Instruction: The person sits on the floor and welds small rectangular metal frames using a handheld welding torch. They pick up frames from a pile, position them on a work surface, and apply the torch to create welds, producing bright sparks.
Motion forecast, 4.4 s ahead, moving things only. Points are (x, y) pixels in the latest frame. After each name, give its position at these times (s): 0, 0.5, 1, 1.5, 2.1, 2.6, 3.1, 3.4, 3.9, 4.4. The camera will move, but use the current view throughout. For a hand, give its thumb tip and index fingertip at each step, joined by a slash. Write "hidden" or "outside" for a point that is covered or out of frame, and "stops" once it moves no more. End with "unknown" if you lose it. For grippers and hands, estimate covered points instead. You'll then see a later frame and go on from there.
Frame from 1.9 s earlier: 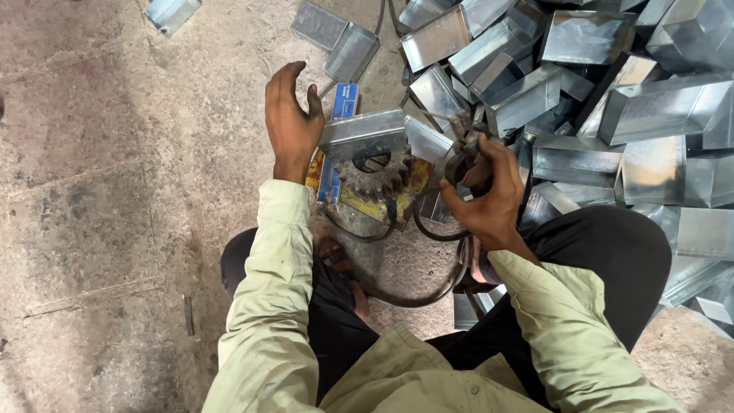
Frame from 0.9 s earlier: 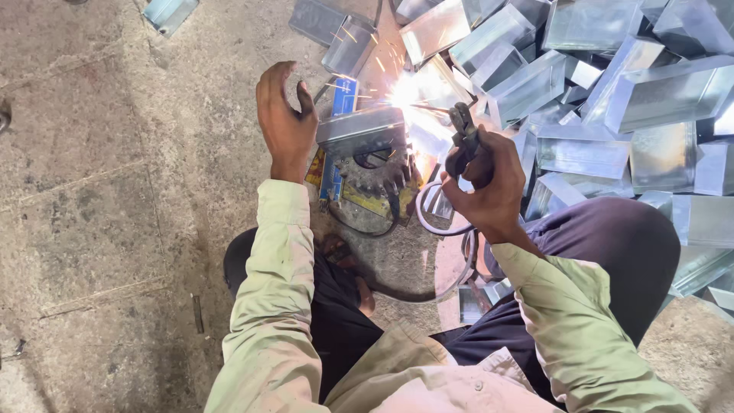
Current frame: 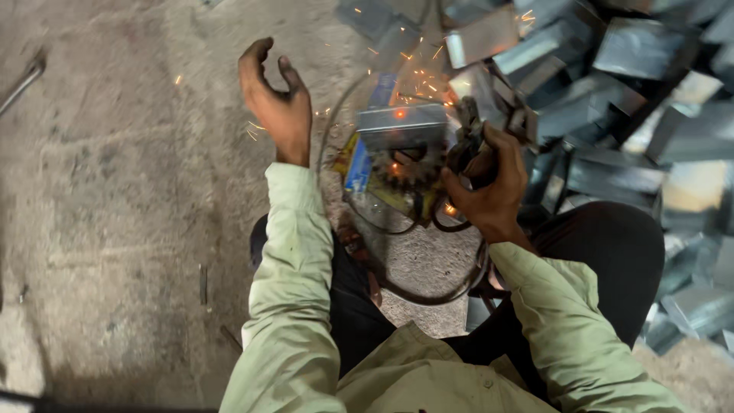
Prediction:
welding electrode holder with rod and cable: (470, 140) (425, 146) (422, 138) (425, 138) (527, 119) (561, 127) (541, 136) (525, 145) (511, 155) (512, 145)
rectangular sheet metal frame: (401, 126) (401, 126) (401, 126) (401, 126) (419, 117) (398, 120) (394, 106) (400, 116) stops
left hand: (282, 59)/(267, 39) (247, 60)/(230, 45) (249, 59)/(226, 45) (249, 56)/(225, 41) (408, 129)/(409, 88) (403, 139)/(399, 131) (384, 114)/(388, 106) (400, 131)/(400, 123) (406, 153)/(402, 150) (415, 161)/(409, 157)
right hand: (447, 166)/(486, 126) (413, 168)/(435, 125) (410, 166)/(432, 123) (414, 164)/(435, 119) (493, 138)/(551, 99) (522, 143)/(584, 108) (508, 157)/(563, 117) (496, 169)/(539, 129) (490, 177)/(524, 133) (491, 178)/(527, 135)

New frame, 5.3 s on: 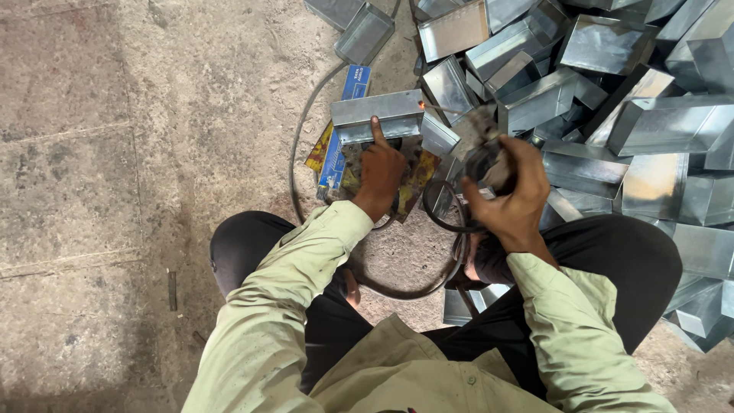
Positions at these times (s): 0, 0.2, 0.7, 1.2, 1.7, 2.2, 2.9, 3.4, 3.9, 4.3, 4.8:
welding electrode holder with rod and cable: (486, 155) (522, 159) (477, 159) (476, 154) (477, 147) (444, 151) (384, 160) (380, 157) (493, 122) (568, 124) (635, 125)
left hand: (383, 156)/(377, 156) (384, 157)/(378, 157) (384, 155)/(379, 154) (381, 157)/(377, 153) (387, 151)/(390, 134) (406, 152)/(401, 126) (423, 150)/(409, 124) (416, 152)/(409, 136) (404, 136)/(401, 126) (375, 118)/(377, 112) outside
right hand: (472, 175)/(507, 140) (514, 147)/(544, 133) (456, 181)/(488, 144) (457, 178)/(489, 140) (459, 176)/(487, 141) (419, 173)/(459, 133) (369, 187)/(386, 143) (367, 181)/(377, 142) (460, 144)/(518, 111) (537, 133)/(601, 110) (624, 122)/(671, 111)

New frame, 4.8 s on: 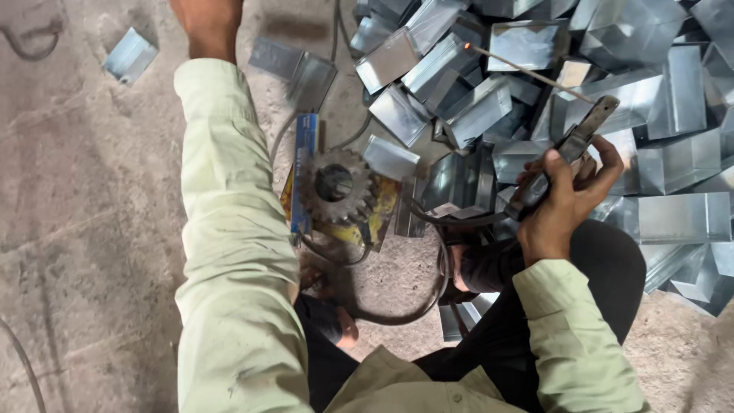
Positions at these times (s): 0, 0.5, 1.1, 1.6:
welding electrode holder with rod and cable: (564, 155) (574, 143) (583, 143) (531, 145)
rectangular sheet metal frame: (411, 211) (416, 191) (414, 195) (354, 197)
left hand: (274, 42)/(272, 32) (418, 207)/(398, 207) (408, 208)/(404, 205) (321, 181)/(328, 177)
right hand: (552, 155)/(594, 138) (559, 148)/(603, 133) (564, 150)/(611, 132) (505, 156)/(562, 131)

